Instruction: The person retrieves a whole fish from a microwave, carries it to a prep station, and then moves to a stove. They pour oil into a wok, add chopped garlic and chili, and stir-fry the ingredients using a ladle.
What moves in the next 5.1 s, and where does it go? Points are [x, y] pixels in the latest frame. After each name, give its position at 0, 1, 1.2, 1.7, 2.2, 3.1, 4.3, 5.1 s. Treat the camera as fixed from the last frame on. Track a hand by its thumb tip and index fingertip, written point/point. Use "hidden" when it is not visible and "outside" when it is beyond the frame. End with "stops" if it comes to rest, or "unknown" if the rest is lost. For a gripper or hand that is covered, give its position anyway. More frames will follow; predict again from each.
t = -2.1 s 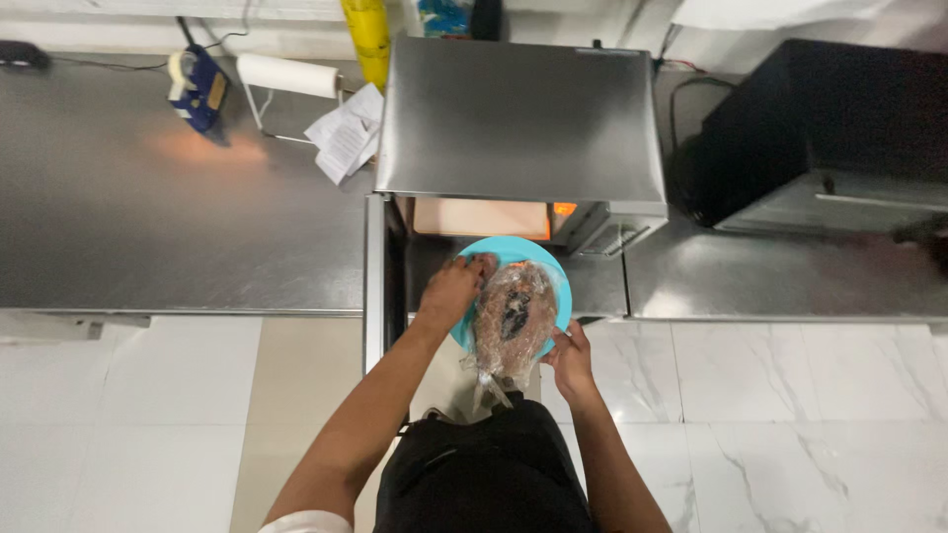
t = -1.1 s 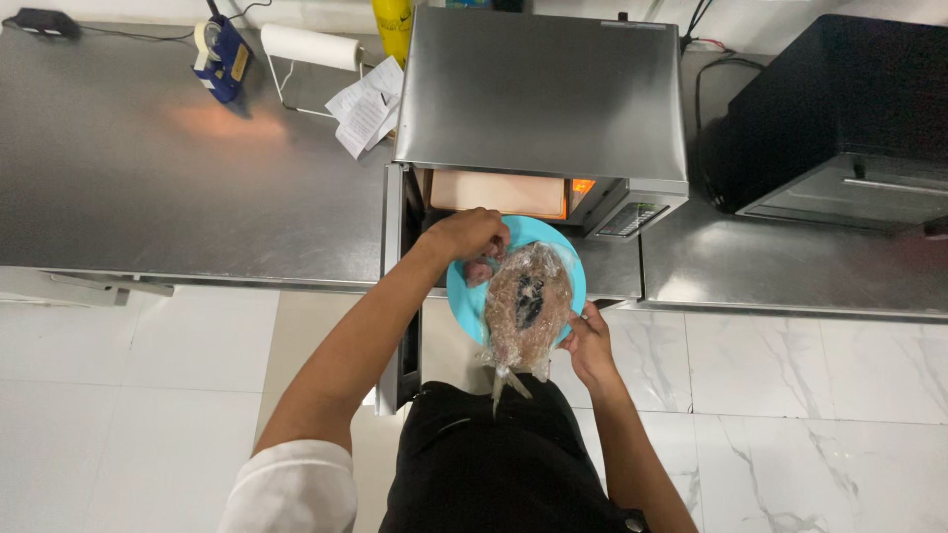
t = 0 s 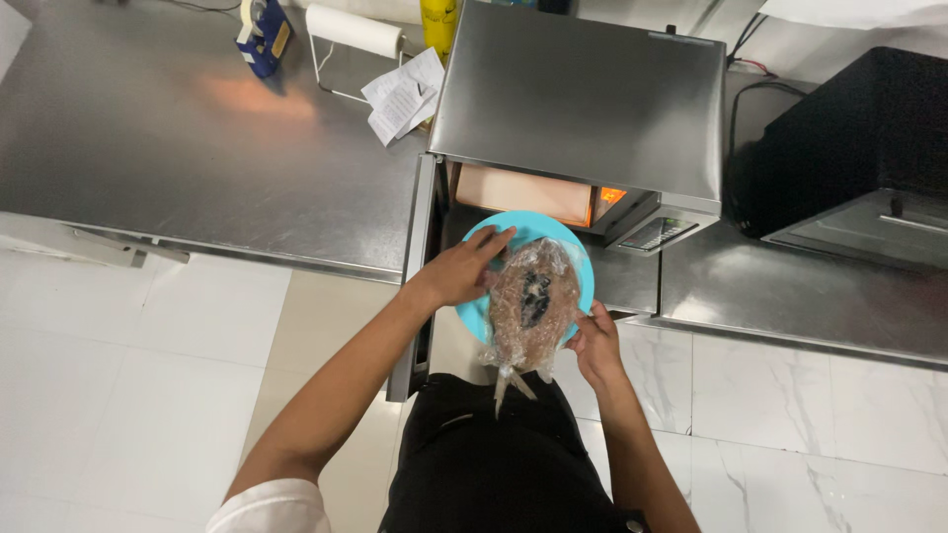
blue plate with plastic-wrapped fish: [523, 281] [515, 256] [516, 246] [529, 198] [531, 203] [537, 205] [645, 357] [693, 264]
microwave door: [416, 278] [416, 278] [416, 278] [416, 278] [416, 278] [491, 267] [513, 211] [508, 203]
small pieces of raw meat: hidden hidden [488, 269] [331, 437] [366, 428] [469, 382] [577, 263] [581, 242]
left hand: [488, 282]/[516, 227] [516, 318]/[523, 278] [487, 287]/[503, 255] [328, 423]/[348, 389] [367, 418]/[391, 386] [471, 381]/[503, 361] [574, 268]/[589, 248] [586, 240]/[598, 224]
right hand: [579, 314]/[575, 299] [566, 288]/[564, 277] [563, 273]/[563, 263] [559, 213]/[564, 205] [548, 196]/[585, 201] [570, 211]/[566, 210] [719, 357]/[689, 355] [640, 276]/[666, 259]

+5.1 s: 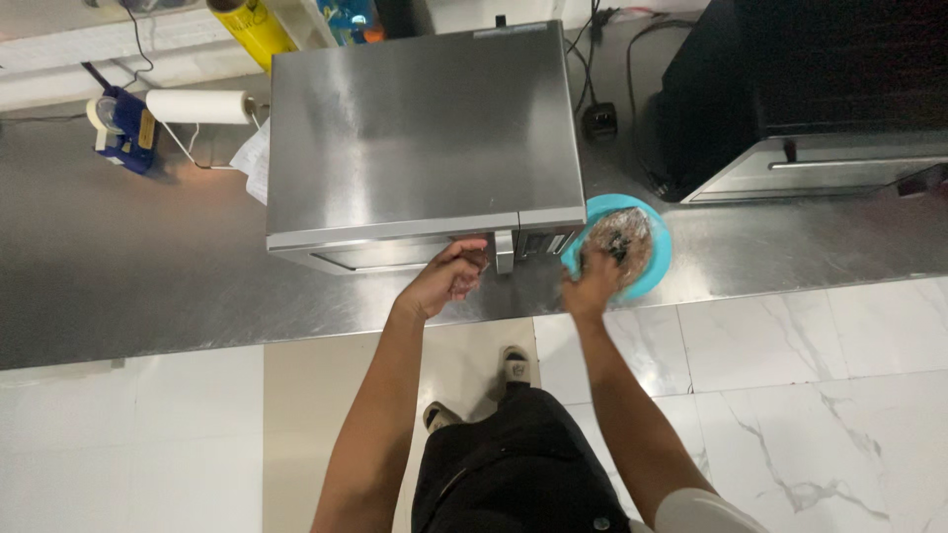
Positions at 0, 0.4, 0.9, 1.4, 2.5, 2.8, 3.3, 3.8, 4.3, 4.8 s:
blue plate with plastic-wrapped fish: [616, 247] [615, 244] [621, 264] [611, 334] [755, 432] [835, 471] outside outside outside outside
small pieces of raw meat: [470, 272] [469, 399] hidden hidden [799, 446] [932, 510] outside outside outside outside
left hand: [471, 271]/[484, 247] [470, 379]/[488, 368] [521, 362]/[525, 353] [613, 347]/[635, 329] [804, 469]/[835, 428] [920, 527]/outside outside outside outside outside
right hand: [566, 272]/[588, 247] [589, 253]/[609, 238] [645, 298]/[650, 299] [629, 395]/[645, 377] [758, 513]/[778, 501] outside outside outside outside outside

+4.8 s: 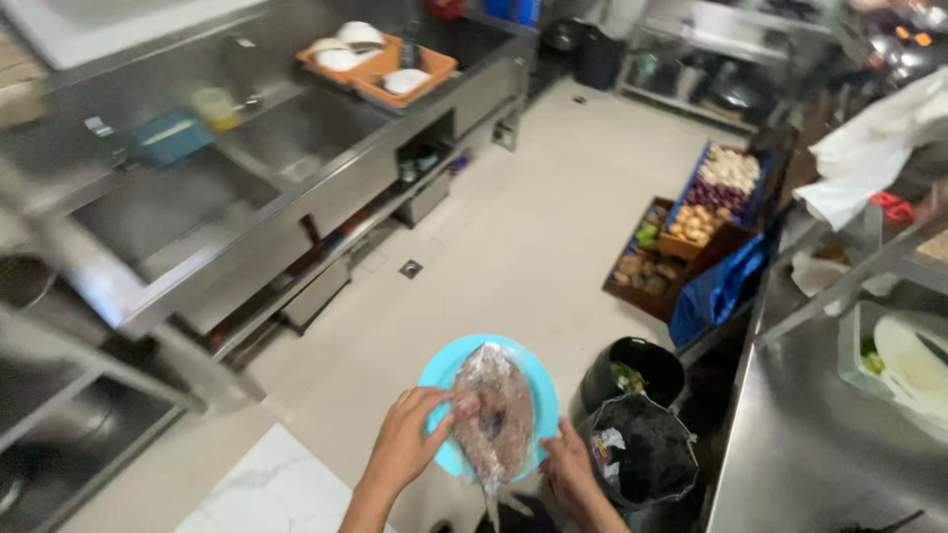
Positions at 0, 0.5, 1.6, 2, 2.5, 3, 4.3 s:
blue plate with plastic-wrapped fish: [489, 407] [529, 242] [619, 65] [666, 20] [747, 22] [814, 12] outside
small pieces of raw meat: [467, 404] [514, 237] [619, 13] [661, 16] [742, 19] outside hidden
left hand: [451, 423]/[452, 397] [497, 222]/[499, 204] [604, 26]/[612, 20] outside outside outside outside
right hand: [544, 440]/[550, 415] [564, 264]/[567, 256] [632, 78]/[638, 77] [679, 31]/[682, 31] [747, 32]/[757, 35] [825, 19]/[830, 21] outside

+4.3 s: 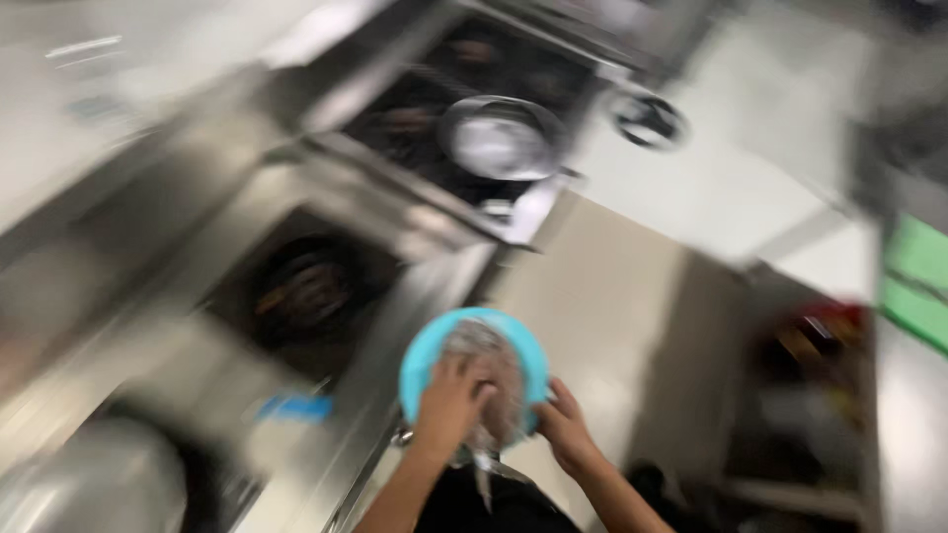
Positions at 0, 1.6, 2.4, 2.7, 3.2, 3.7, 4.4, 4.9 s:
small pieces of raw meat: hidden [638, 176] [458, 319] [393, 394] outside outside outside outside
left hand: [490, 390]/[481, 357] [634, 150]/[647, 160] [434, 316]/[444, 306] [362, 403]/[369, 387] outside outside outside outside

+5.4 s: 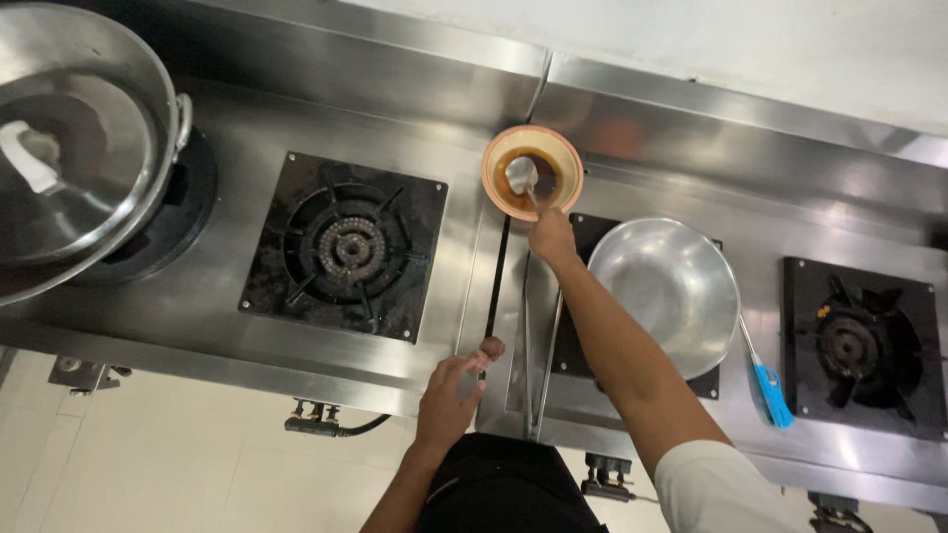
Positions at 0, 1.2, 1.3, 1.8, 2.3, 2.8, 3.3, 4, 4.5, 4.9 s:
metal ladle: [529, 190] [536, 196] [539, 196] [567, 223] [612, 261] [620, 288] [677, 298] [682, 326] [672, 322] [713, 318]
orange-rimmed bowl of oil: [532, 173] [531, 175] [530, 175] [544, 215] [592, 273] [619, 293] [636, 290] [612, 277] [600, 276] [599, 283]
left hand: [482, 385]/[474, 359] [508, 204]/[505, 205] [508, 209]/[501, 205] [505, 241]/[502, 238] [537, 282]/[536, 280] [556, 297]/[555, 288] [569, 295]/[569, 288] [545, 288]/[545, 281] [534, 290]/[533, 283] [535, 293]/[534, 286]
right hand: [535, 225]/[536, 211] [554, 241]/[552, 220] [557, 243]/[554, 222] [591, 271]/[582, 245] [633, 315]/[628, 286] [640, 337]/[639, 312] [695, 360]/[695, 330] [681, 368]/[682, 345] [688, 373]/[685, 347] [713, 381]/[718, 350]

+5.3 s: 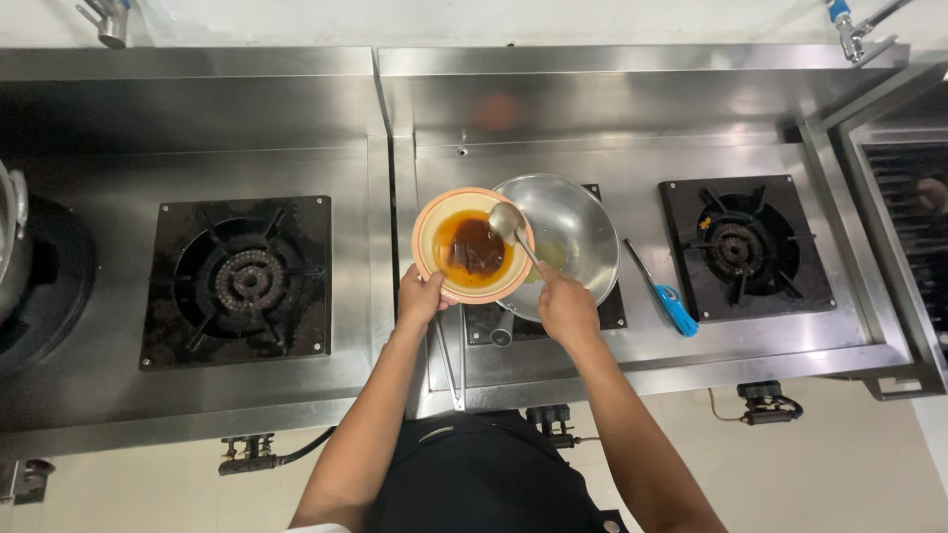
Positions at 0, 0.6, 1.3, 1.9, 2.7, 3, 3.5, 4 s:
metal ladle: [520, 237] [539, 243] [543, 267] [569, 286] [559, 236] [560, 264] [580, 253] [585, 267]
orange-rimmed bowl of oil: [472, 246] [481, 246] [425, 215] [389, 194] stops
left hand: [439, 273]/[439, 265] [444, 273]/[444, 268] [399, 254]/[400, 249] [383, 235]/[380, 230] [365, 348]/[356, 331] [367, 339]/[360, 320] [346, 377]/[343, 358] [487, 396]/[487, 374]
right hand: [548, 289]/[542, 262] [561, 295]/[564, 269] [566, 302]/[567, 300] [579, 316]/[581, 317] [577, 296]/[573, 274] [569, 327]/[571, 302] [581, 322]/[591, 304] [590, 334]/[594, 315]

